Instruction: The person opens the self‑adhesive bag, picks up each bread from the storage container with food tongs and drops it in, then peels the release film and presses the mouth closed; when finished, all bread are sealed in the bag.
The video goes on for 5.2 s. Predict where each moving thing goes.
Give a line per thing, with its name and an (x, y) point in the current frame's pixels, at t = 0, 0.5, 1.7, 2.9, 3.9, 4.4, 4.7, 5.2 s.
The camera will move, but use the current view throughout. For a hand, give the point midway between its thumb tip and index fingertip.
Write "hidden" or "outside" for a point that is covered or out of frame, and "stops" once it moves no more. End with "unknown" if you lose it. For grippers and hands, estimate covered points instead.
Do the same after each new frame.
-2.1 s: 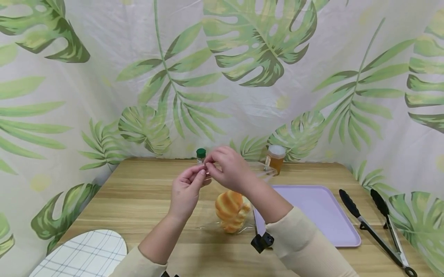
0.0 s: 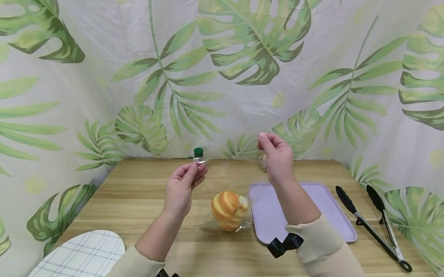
thin clear release film strip: (234, 157) (257, 154) (347, 158) hidden hidden hidden hidden hidden
right hand: (250, 136) (289, 134) (366, 143) (277, 251) (275, 193) (250, 168) stops

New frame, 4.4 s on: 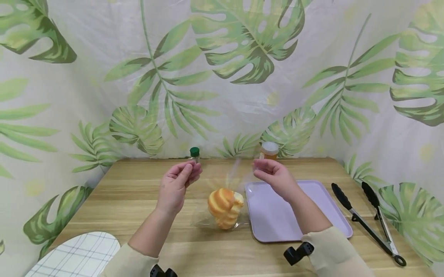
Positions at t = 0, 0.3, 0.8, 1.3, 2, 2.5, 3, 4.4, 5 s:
left hand: (186, 163) (184, 161) (185, 164) (185, 166) (184, 168) (182, 170) (185, 171) stops
right hand: (246, 167) (247, 168) (248, 167) (249, 164) (254, 167) (257, 170) (256, 172) (251, 167) (203, 183)

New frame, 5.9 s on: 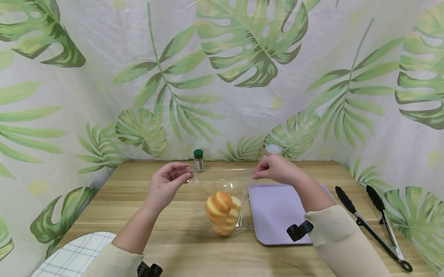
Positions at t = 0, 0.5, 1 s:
left hand: (182, 171) (182, 169) (189, 179)

